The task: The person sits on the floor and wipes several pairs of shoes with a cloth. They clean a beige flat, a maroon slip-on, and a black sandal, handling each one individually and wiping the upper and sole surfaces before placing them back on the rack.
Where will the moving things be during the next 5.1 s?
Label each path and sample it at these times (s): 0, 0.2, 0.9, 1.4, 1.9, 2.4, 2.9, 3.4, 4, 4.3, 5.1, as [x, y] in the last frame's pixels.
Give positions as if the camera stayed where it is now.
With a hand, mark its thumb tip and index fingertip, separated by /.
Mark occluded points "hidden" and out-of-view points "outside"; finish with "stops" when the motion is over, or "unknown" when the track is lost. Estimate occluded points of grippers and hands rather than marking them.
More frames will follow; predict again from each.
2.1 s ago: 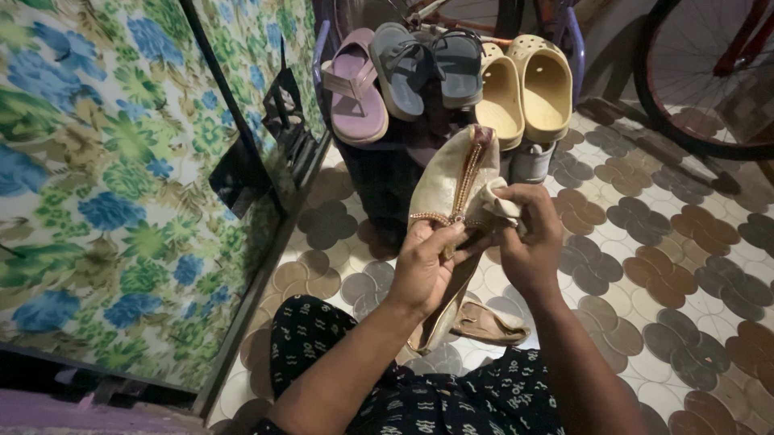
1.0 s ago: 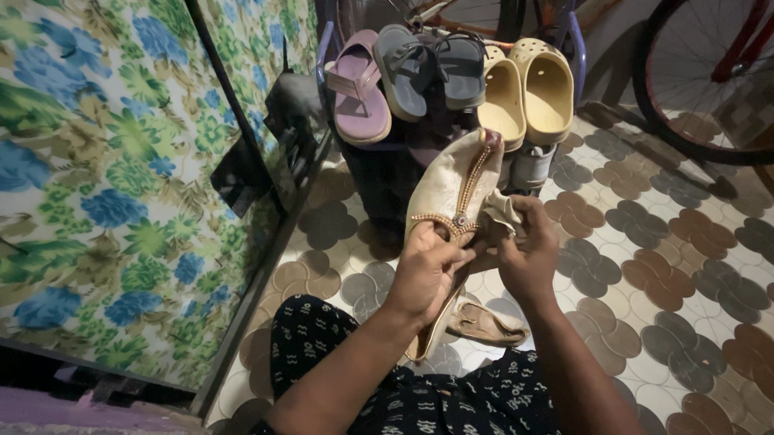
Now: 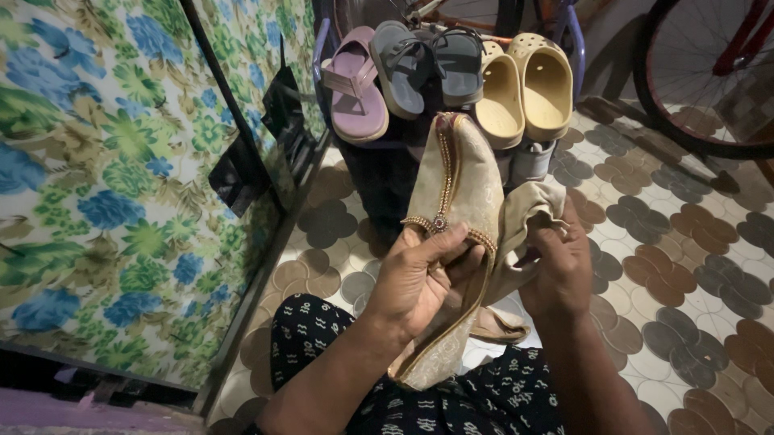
beige embroidered flat: [455, 236] [454, 235] [448, 223] [461, 216] [464, 233] [441, 238] [434, 230] [433, 237] [436, 214] [442, 217] [434, 214]
beige wiping cloth: [528, 215] [528, 215] [515, 211] [515, 204] [507, 245] [503, 231] [456, 252] [461, 255] [467, 259] [455, 268] [476, 256]
left hand: [453, 229]/[452, 222] [458, 233]/[462, 224] [470, 245]/[478, 252] [473, 245]/[482, 226] [451, 233]/[469, 239] [452, 242]/[460, 242] [471, 262]/[463, 232] [466, 261]/[468, 247] [446, 266]/[465, 233] [417, 226]/[453, 223] [380, 228]/[459, 236]
right hand: [533, 227]/[532, 194] [536, 229]/[533, 197] [512, 226]/[512, 198] [498, 206]/[488, 204] [512, 195]/[503, 203] [490, 196]/[498, 200] [426, 246]/[448, 237] [442, 239]/[447, 244] [472, 227]/[457, 231] [459, 245]/[457, 230] [445, 243]/[447, 225]

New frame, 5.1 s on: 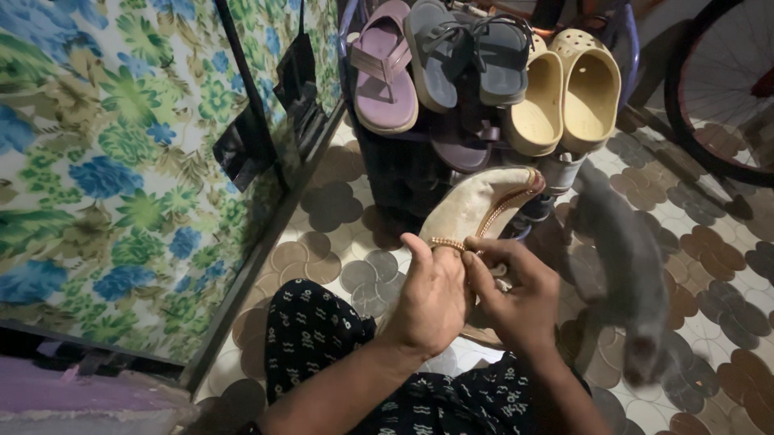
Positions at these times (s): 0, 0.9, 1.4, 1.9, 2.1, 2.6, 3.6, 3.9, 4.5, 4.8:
beige embroidered flat: [462, 227] [472, 227] [429, 208] [416, 194] [388, 185] [401, 181] [367, 217] [357, 214] [354, 204] [348, 199]
beige wiping cloth: [502, 278] [513, 276] [470, 276] [453, 225] [423, 336] [408, 300] [389, 221] [373, 207] [383, 221] [390, 234]
left hand: [402, 236]/[485, 253] [403, 249]/[489, 266] [329, 200]/[426, 177] [323, 182]/[410, 160] [304, 180]/[385, 162] [324, 171]/[394, 155] [407, 228]/[409, 217] [408, 233]/[409, 215] [401, 223]/[397, 205] [378, 238]/[378, 241]
right hand: [469, 259]/[474, 240] [487, 262]/[492, 250] [471, 259]/[465, 235] [460, 230]/[457, 219] [450, 308]/[436, 288] [426, 299]/[412, 282] [359, 257]/[323, 247] [382, 219]/[361, 199] [347, 260]/[324, 244] [399, 237]/[387, 217]

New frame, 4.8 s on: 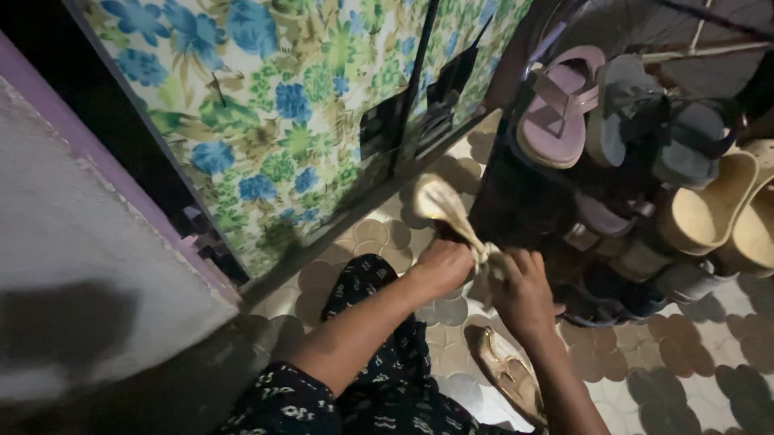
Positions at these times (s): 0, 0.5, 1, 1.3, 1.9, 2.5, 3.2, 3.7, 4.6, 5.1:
beige embroidered flat: [450, 217] [450, 220] [471, 209] [446, 218] [494, 230] [511, 201] [512, 236] [509, 268] [449, 302] [454, 298]
beige embroidered flat: [508, 375] [508, 375] [508, 375] [508, 375] [508, 375] [508, 375] [508, 375] [508, 375] [527, 381] [528, 327]
beige wiping cloth: [486, 268] [458, 257] [496, 267] [533, 270] [566, 261] [508, 286] [482, 332] [480, 364] [477, 388] [502, 361]
left hand: [461, 266]/[458, 268] [487, 287]/[496, 253] [470, 283]/[471, 277] [470, 231]/[462, 231] [477, 215]/[490, 220] [488, 190]/[500, 191] [490, 226]/[502, 225] [491, 250]/[508, 247] [488, 333]/[486, 342] [439, 289]/[434, 299]
right hand: [492, 276]/[492, 252] [462, 257]/[453, 222] [497, 275]/[502, 242] [528, 290]/[535, 261] [569, 277]/[597, 254] [516, 302]/[518, 287] [495, 315]/[496, 308] [480, 323]/[479, 341] [477, 381]/[487, 382] [519, 349]/[508, 347]

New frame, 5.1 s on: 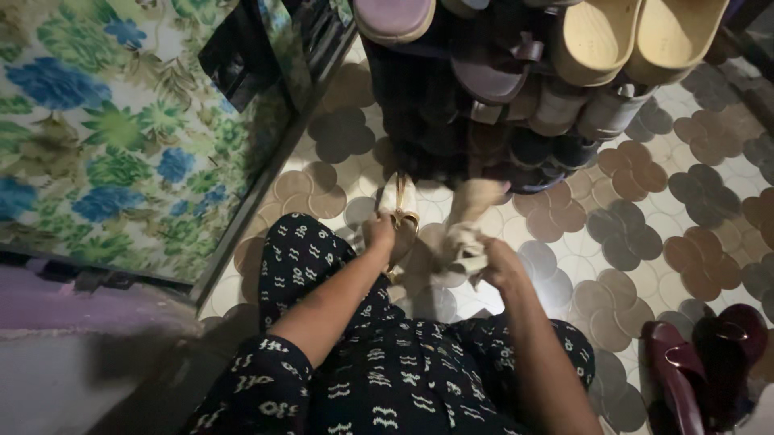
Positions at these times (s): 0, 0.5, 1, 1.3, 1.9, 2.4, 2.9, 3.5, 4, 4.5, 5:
beige embroidered flat: [398, 211] [398, 223] [395, 240] stops
beige embroidered flat: [472, 215] [506, 239] [449, 242] hidden outside outside outside outside outside outside outside
beige wiping cloth: [464, 253] [484, 258] [461, 240] [467, 205] [561, 42] [545, 64] outside [549, 100] [559, 4] outside outside
left hand: [384, 207]/[385, 218] [399, 213]/[397, 218] [450, 221]/[453, 219] [453, 184]/[421, 158] outside [519, 30]/outside [477, 36]/outside [477, 31]/outside [493, 35]/outside [494, 32]/outside [484, 11]/outside
right hand: [477, 236]/[467, 238] [499, 242]/[486, 238] [468, 222]/[472, 224] [466, 196]/[469, 199] outside [542, 41]/[540, 17] outside [549, 48]/[539, 40] [565, 28]/outside outside [520, 37]/[515, 16]

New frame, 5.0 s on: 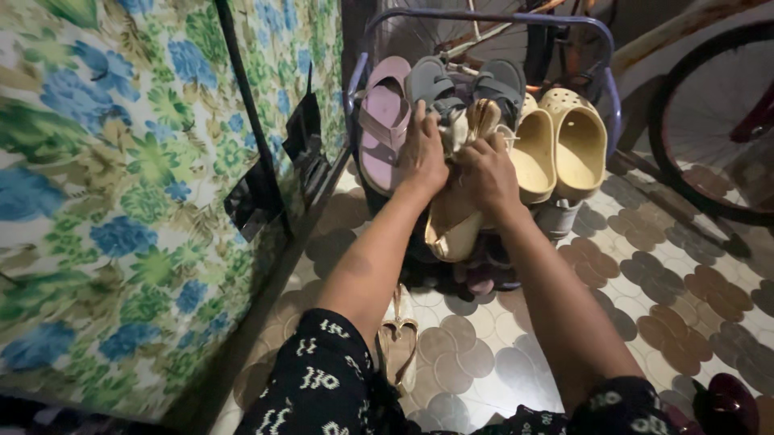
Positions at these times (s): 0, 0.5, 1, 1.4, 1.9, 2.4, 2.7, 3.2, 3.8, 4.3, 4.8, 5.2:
beige embroidered flat: [461, 187] [481, 181] [458, 139] [460, 140] [452, 156] [487, 273] [438, 288] [423, 289] [415, 290] [478, 285] [498, 287] [474, 311]
beige wiping cloth: [460, 130] [500, 205] [465, 241] [465, 244] [460, 322] [460, 322] [460, 322] [452, 311] [474, 300] [469, 299] [485, 300] [560, 294]
left hand: [438, 156]/[434, 115] [470, 152]/[476, 105] [426, 111]/[425, 114] [452, 132]/[412, 105] [468, 153]/[384, 120] [457, 296]/[463, 265] [423, 295]/[424, 281] [410, 301]/[409, 287] [415, 321]/[415, 286] [462, 320]/[463, 298] [468, 327]/[488, 301] [443, 330]/[470, 314]
right hand: [467, 171]/[460, 159] [527, 207]/[525, 194] [473, 256]/[480, 245] [480, 248]/[494, 218] [513, 201]/[518, 188] [513, 260]/[511, 248] [482, 273]/[482, 263] [457, 320]/[464, 307] [465, 304]/[465, 299] [474, 311]/[469, 294] [496, 305]/[496, 293] [568, 285]/[570, 280]

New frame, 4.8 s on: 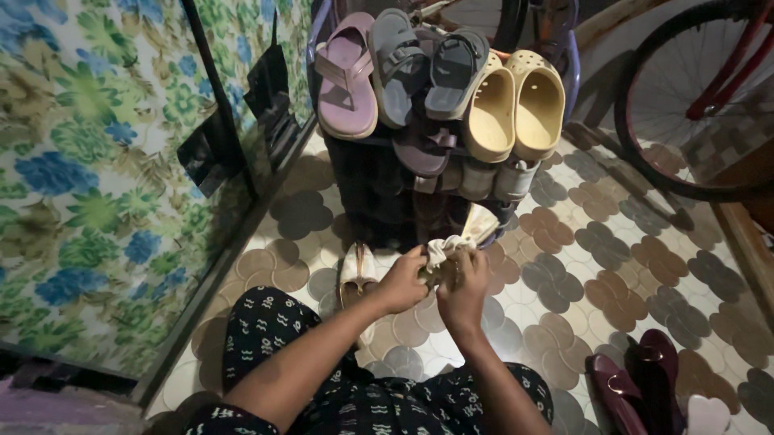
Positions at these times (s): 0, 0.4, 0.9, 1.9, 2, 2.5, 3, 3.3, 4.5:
beige embroidered flat: [460, 244] [437, 269] [415, 305] [390, 275] [398, 284] stops
beige wiping cloth: [445, 254] [520, 258] [458, 332] hidden hidden outside outside outside [611, 373]
maroon slip-on shoe: [618, 394] [618, 394] [618, 394] [618, 394] [618, 394] [630, 400] [610, 376] [608, 375] [498, 298]
maroon slip-on shoe: [657, 375] [657, 375] [657, 375] [657, 375] [657, 375] [657, 375] [643, 366] [612, 345] [438, 271]
left hand: [430, 283]/[450, 258] [407, 288]/[433, 273] [382, 284]/[402, 281] [407, 279]/[395, 269] [421, 286]/[414, 278] [556, 345]/[564, 345] [552, 349]/[556, 349] [542, 338]/[546, 336] [473, 292]/[474, 283]
right hand: [458, 263]/[458, 251] [529, 252]/[532, 248] [453, 307]/[454, 299] [400, 292]/[401, 281] [420, 281]/[416, 273] [603, 359]/[648, 384] [624, 342]/[618, 345] [584, 330]/[582, 338] [630, 336]/[622, 341]

